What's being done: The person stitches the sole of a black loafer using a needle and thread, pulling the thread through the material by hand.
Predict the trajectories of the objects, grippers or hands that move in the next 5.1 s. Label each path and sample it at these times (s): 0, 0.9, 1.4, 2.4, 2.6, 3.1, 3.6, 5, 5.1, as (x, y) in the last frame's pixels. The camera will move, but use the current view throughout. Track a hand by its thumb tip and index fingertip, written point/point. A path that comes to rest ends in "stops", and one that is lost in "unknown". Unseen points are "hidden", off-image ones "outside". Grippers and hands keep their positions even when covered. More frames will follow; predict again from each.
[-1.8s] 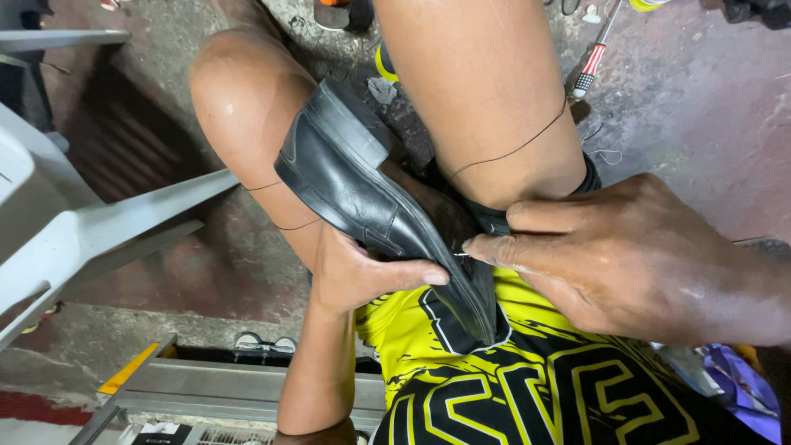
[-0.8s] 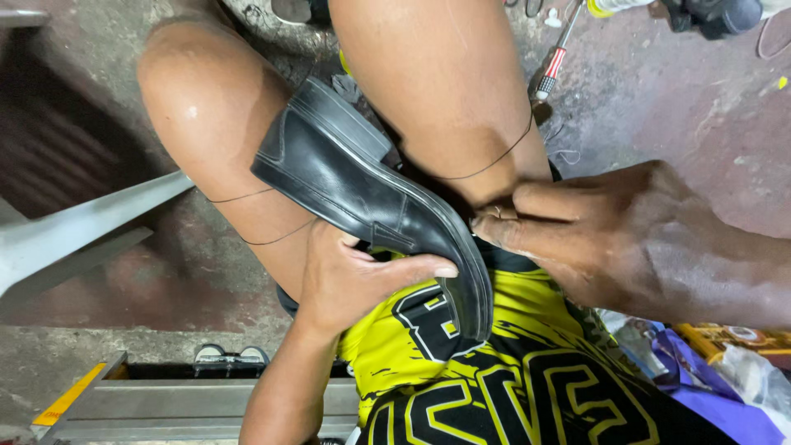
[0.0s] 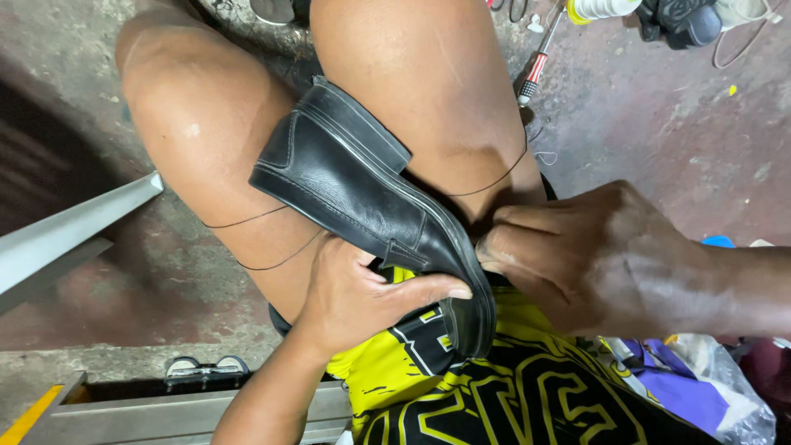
black leather loafer: (383, 210) (415, 218) (422, 208) (395, 227) (394, 230) (399, 225) (406, 225) (429, 221) (430, 227)
stitching awl needle: (503, 233) (518, 226) (528, 212) (484, 240) (487, 240) hidden hidden (528, 273) (520, 267)
black thread: (494, 182) (301, 233) (346, 247) (460, 172) (462, 176) (468, 168) (471, 178) (498, 173) (497, 163)
left hand: (463, 288)/(447, 255) (248, 275)/(248, 255) (313, 278)/(306, 271) (394, 253)/(405, 231) (401, 252)/(409, 234) (390, 250)/(406, 230) (399, 259)/(405, 239) (483, 289)/(493, 247) (434, 297)/(445, 254)
right hand: (513, 265)/(511, 257) (533, 235)/(511, 227) (541, 227)/(518, 213) (531, 266)/(497, 240) (536, 266)/(498, 236) (529, 250)/(510, 225) (526, 238)/(558, 208) (503, 279)/(498, 257) (501, 282)/(499, 274)

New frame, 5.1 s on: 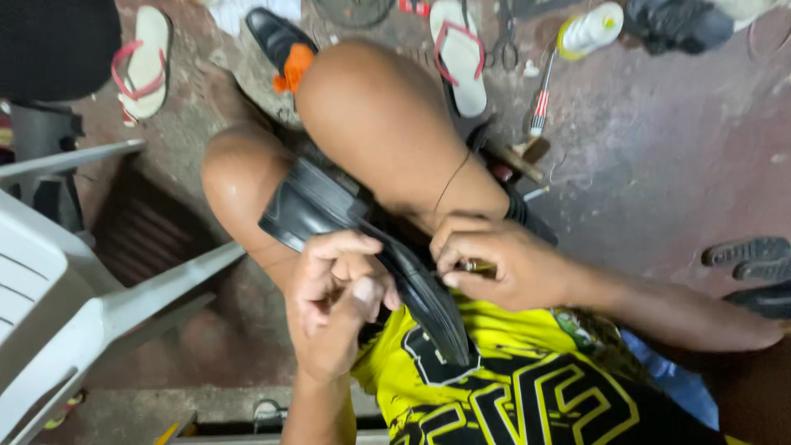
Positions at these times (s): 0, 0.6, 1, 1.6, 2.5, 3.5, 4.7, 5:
black leather loafer: (358, 232) (355, 251) (362, 261) (349, 241) (404, 245) (378, 263) (377, 257) (376, 256)
stitching awl needle: (470, 266) (484, 289) (476, 283) (466, 277) hidden (466, 268) (465, 259) (503, 193)
black thread: (447, 185) (454, 305) (482, 235) (461, 277) (269, 286) (276, 272) (274, 262) (468, 221)
left hand: (368, 283)/(371, 251) (452, 334)/(431, 240) (471, 328)/(441, 224) (464, 294)/(422, 185) (250, 288)/(266, 296) (205, 264)/(200, 269) (349, 279)/(335, 287) (353, 283)/(361, 260)
right hand: (455, 280)/(452, 273) (448, 312)/(448, 296) (596, 124)/(611, 104) (484, 260)/(460, 230) (461, 274)/(454, 209) (440, 297)/(429, 234) (456, 304)/(442, 249) (490, 207)/(496, 228)

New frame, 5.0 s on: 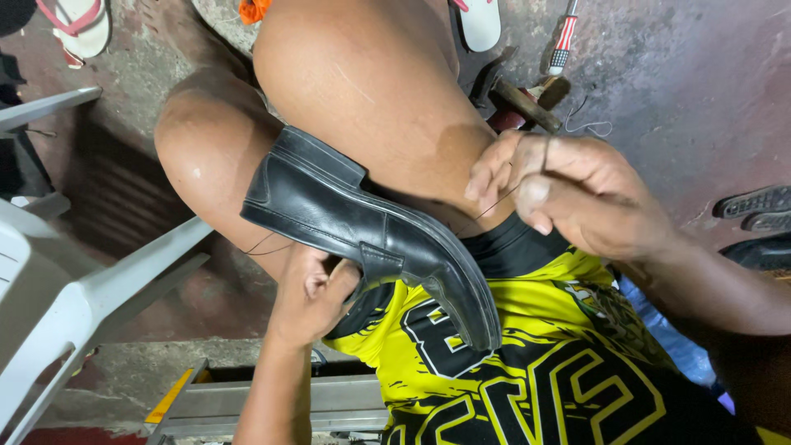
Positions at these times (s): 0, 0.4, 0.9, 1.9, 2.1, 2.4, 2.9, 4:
black leather loafer: (381, 232) (384, 233) (387, 242) (330, 283) (331, 280) (334, 277) (333, 261) (324, 246)
stitching awl needle: (544, 167) (484, 159) (448, 167) (400, 370) (393, 367) (394, 356) (410, 311) (411, 282)
black thread: (497, 203) (469, 193) (445, 155) (475, 186) stops
left hand: (355, 263)/(363, 238) (373, 259)/(382, 245) (372, 272)/(377, 264) (337, 349)/(306, 250) (346, 348)/(321, 254) (350, 346)/(328, 256) (389, 332)/(348, 255) (407, 305)/(383, 271)
right hand: (526, 186)/(531, 211) (471, 180)/(484, 204) (423, 190)/(439, 211) (447, 363)/(407, 361) (434, 364)/(399, 358) (441, 347)/(405, 345) (464, 318)/(419, 305) (448, 295)/(420, 277)

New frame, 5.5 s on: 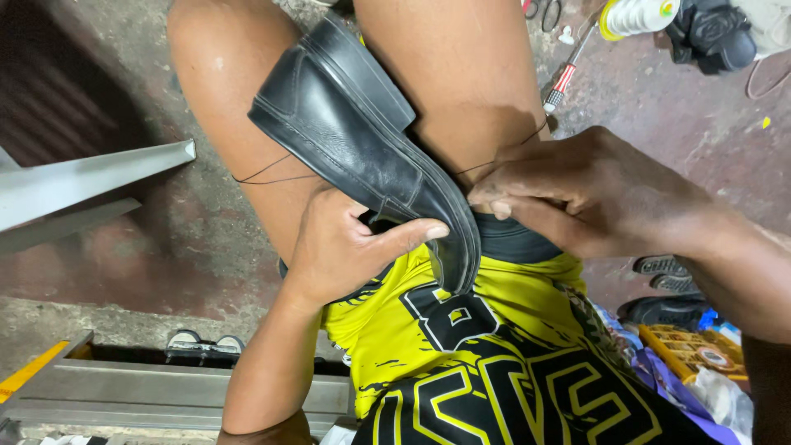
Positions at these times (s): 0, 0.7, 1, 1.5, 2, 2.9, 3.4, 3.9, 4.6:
black leather loafer: (383, 161) (409, 160) (416, 151) (408, 155) (406, 165) (406, 169) (412, 166) (416, 160) (439, 136)
stitching awl needle: (480, 204) (541, 163) (547, 160) (560, 181) (508, 197) (504, 199) (540, 172) (587, 153) hidden
black thread: (513, 148) (267, 172) (319, 193) (255, 174) (513, 167) (282, 177) (513, 177) (514, 191) (508, 236)
left hand: (435, 227)/(424, 204) (315, 212)/(326, 182) (278, 189)/(287, 201) (395, 178)/(393, 186) (404, 206)/(416, 183) (400, 211)/(418, 187) (418, 204)/(430, 182) (393, 188)/(390, 182) (527, 202)/(530, 191)
right hand: (504, 203)/(480, 192) (523, 181)/(508, 174) (525, 182)/(511, 173) (523, 194)/(508, 186) (528, 205)/(514, 191) (512, 225)/(524, 199) (524, 211)/(568, 186) (579, 181)/(642, 175) (529, 254)/(525, 211)

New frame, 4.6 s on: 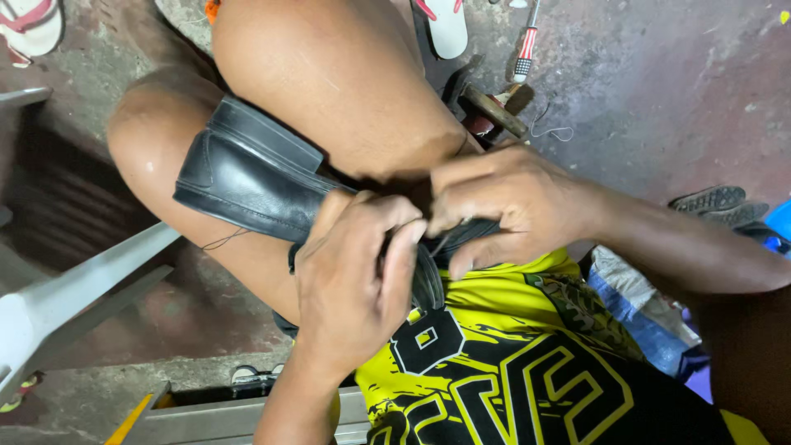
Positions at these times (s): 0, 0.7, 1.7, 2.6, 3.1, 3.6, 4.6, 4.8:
black leather loafer: (303, 192) (292, 240) (282, 233) (281, 219) (362, 203) (401, 127) (320, 228) (323, 230)
stitching awl needle: hidden hidden (433, 259) hidden hidden hidden (435, 237) (440, 241)
black thread: (439, 245) (350, 264) (382, 271) (439, 172) (330, 203) (230, 231) (208, 264) (202, 256)
left hand: (415, 225)/(410, 216) (285, 309)/(275, 292) (433, 311)/(379, 214) (363, 296)/(346, 259) (311, 262)/(315, 254) (297, 232)/(319, 215) (196, 264)/(175, 261) (317, 265)/(318, 243)
right hand: (453, 264)/(444, 220) (412, 260)/(396, 247) (406, 264)/(417, 252) (456, 238)/(426, 212) (446, 246)/(431, 177) (463, 149)/(444, 106) (402, 283)/(380, 208) (409, 287)/(381, 205)

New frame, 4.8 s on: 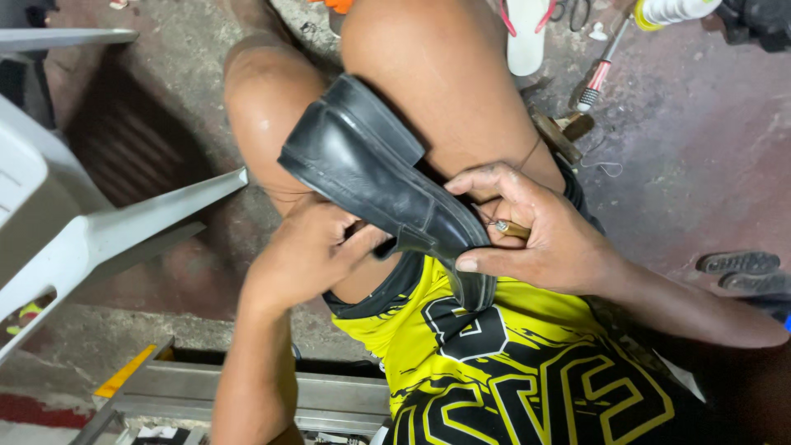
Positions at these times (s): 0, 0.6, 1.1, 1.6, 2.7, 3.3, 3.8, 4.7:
black leather loafer: (393, 198) (395, 199) (392, 197) (388, 202) (357, 239) (357, 245) (359, 229) (362, 212)
stitching awl needle: (504, 227) (498, 222) (580, 161) (488, 168) (534, 174) (416, 314) (422, 291) (433, 261)
black thread: (287, 195) (539, 156) (538, 199) (507, 112) (502, 191) stops
left hand: (380, 230)/(385, 209) (390, 219)/(385, 219) (389, 224)/(397, 209) (393, 235)/(389, 225) (351, 297)/(337, 202) (363, 306)/(347, 212) (388, 299)/(361, 210) (430, 281)/(404, 225)
right hand: (465, 265)/(452, 185) (480, 271)/(466, 200) (556, 180)/(566, 204) (458, 182)/(466, 192) (541, 193)/(528, 176) (467, 315)/(418, 309) (478, 295)/(431, 285) (459, 269)/(453, 257)

